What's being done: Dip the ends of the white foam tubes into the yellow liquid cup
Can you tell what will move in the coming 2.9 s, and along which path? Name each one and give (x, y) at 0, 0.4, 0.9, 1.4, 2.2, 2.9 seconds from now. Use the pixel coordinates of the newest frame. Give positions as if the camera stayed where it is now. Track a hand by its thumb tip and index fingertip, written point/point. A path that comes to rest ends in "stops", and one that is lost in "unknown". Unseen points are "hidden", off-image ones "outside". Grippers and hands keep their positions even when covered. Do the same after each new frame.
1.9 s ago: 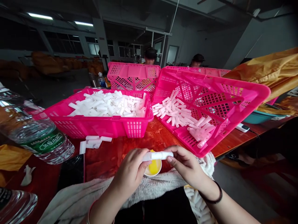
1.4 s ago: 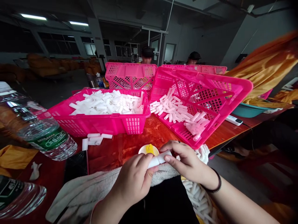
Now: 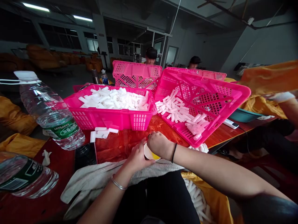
thin wooden stick: hidden hidden hidden hidden (165, 144) (157, 141)
right hand: (150, 142)/(150, 143) (154, 141)/(153, 143) (159, 141)/(157, 144) (157, 141)/(157, 143) (172, 142)/(169, 144) (161, 138)/(159, 141)

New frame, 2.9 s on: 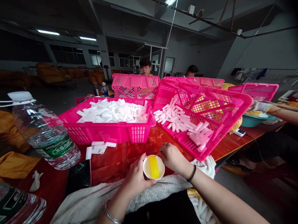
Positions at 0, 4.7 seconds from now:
thin wooden stick: (158, 155) (152, 156)
translucent tube cap: (111, 144) (132, 172)
left hand: (151, 182)/(145, 154) (135, 173)/(134, 168)
right hand: (162, 152)/(160, 156) (174, 152)/(173, 150)

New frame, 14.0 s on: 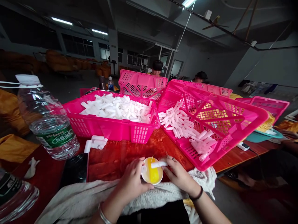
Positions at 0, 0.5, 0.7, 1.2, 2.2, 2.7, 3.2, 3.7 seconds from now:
white tube: (159, 164) (157, 164) (158, 164) (157, 165) (158, 166) (159, 166) (159, 166) (169, 167)
translucent tube cap: (143, 169) (144, 169) (143, 169) (143, 169) (144, 169) (144, 169) (143, 169) (150, 166)
left hand: (150, 187)/(146, 161) (150, 185)/(147, 162) (149, 186)/(147, 163) (149, 186)/(147, 161) (149, 187)/(147, 162) (149, 187)/(147, 163) (150, 187)/(148, 163) (150, 170)/(153, 162)
right hand: (164, 167)/(159, 164) (162, 165)/(157, 165) (161, 167)/(156, 159) (161, 166)/(157, 162) (163, 168)/(160, 167) (163, 169)/(160, 162) (163, 167)/(159, 164) (174, 170)/(171, 162)

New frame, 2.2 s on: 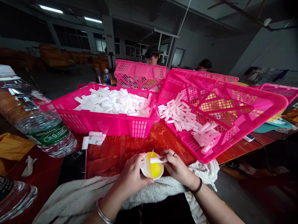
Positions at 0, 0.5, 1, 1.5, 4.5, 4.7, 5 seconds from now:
white tube: (157, 161) (159, 161) (159, 161) (169, 163) hidden hidden hidden
translucent tube cap: (143, 164) (143, 164) (143, 164) (149, 162) hidden hidden hidden
white tube: hidden hidden hidden hidden hidden (169, 157) (179, 149)
translucent tube cap: hidden hidden hidden hidden (134, 167) (142, 163) (141, 157)
left hand: (149, 181)/(146, 157) (149, 181)/(146, 158) (150, 181)/(147, 158) (149, 166)/(152, 158) (137, 172)/(137, 160) (150, 183)/(141, 157) (142, 178)/(141, 154)
right hand: (163, 163)/(160, 162) (163, 163)/(160, 157) (163, 162)/(159, 159) (174, 166)/(171, 158) unknown

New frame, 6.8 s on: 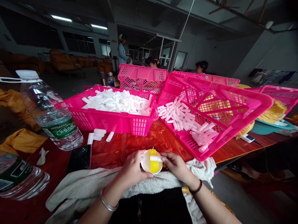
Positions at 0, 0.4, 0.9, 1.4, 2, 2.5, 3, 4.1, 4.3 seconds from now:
white tube: (157, 159) (158, 159) (159, 160) (165, 156) (169, 166) (184, 205) hidden hidden hidden
translucent tube cap: (142, 157) (142, 156) (142, 156) (139, 152) (157, 166) hidden hidden hidden hidden
white tube: hidden hidden hidden hidden hidden hidden hidden (170, 158) (161, 157)
translucent tube cap: (110, 136) (110, 136) (110, 136) (110, 136) (110, 136) (110, 136) hidden (130, 153) (138, 158)
left hand: (150, 176)/(147, 154) (150, 177)/(146, 154) (150, 177)/(146, 155) (146, 161)/(142, 151) (157, 170)/(159, 165) (185, 215)/(180, 208) (114, 136)/(115, 136) (133, 156)/(133, 153) (148, 171)/(142, 154)
right hand: (161, 159)/(157, 156) (162, 159)/(159, 157) (163, 162)/(160, 161) (169, 159)/(166, 156) (169, 168)/(165, 164) (184, 192)/(185, 206) unknown

